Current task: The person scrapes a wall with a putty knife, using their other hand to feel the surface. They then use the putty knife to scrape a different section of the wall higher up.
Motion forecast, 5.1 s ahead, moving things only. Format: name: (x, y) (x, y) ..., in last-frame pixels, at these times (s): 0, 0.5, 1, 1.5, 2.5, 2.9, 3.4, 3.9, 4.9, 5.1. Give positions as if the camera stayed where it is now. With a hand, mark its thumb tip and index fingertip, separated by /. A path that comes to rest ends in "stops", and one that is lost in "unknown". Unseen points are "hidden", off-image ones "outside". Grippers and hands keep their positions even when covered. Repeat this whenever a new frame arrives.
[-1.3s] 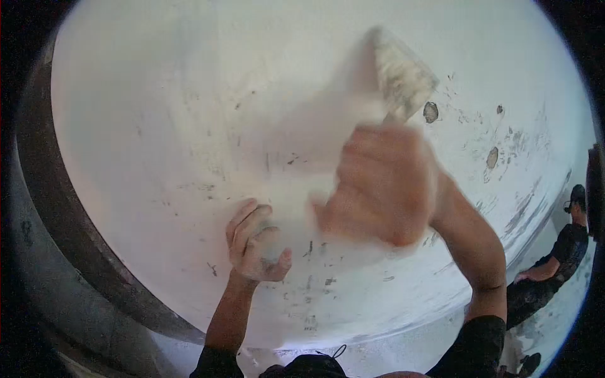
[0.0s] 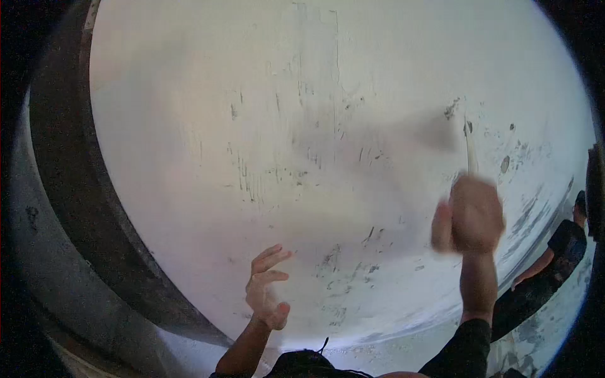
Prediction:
metal putty knife: (471, 156) (454, 154) (467, 144) (459, 144) (465, 149) (457, 119) (456, 146) (461, 133) (482, 139) (488, 147)
left hand: (289, 298)/(286, 272) (265, 305)/(266, 278) (248, 311)/(254, 287) (241, 311)/(249, 292) (250, 338)/(259, 298) (256, 334)/(260, 299) (260, 328)/(269, 297) (254, 328)/(265, 301) (301, 340)/(283, 287) unknown
right hand: (433, 208)/(446, 218) (438, 174)/(446, 215) (440, 163)/(454, 201) (444, 152)/(453, 190) (444, 145)/(460, 181) (447, 122)/(454, 149) (444, 157)/(451, 182) (459, 144)/(462, 175) (485, 159)/(480, 181) (475, 155)/(479, 184)

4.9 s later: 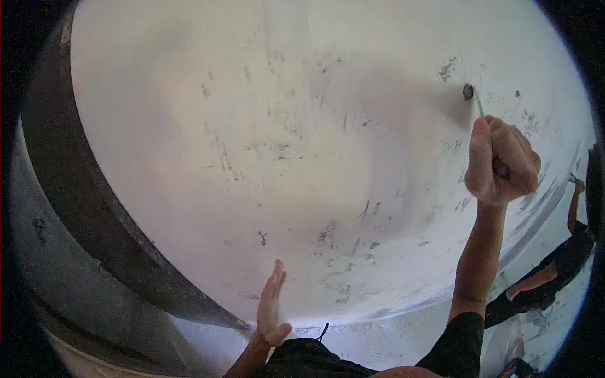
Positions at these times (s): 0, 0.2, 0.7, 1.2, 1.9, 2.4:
metal putty knife: (479, 108) (488, 118) (518, 133) (502, 142) (476, 154) (509, 169)
right hand: (483, 132)/(479, 157) (472, 126)/(478, 160) (488, 127)/(497, 154) (467, 123)/(477, 151) (430, 115)/(434, 100) (483, 131)/(487, 153)

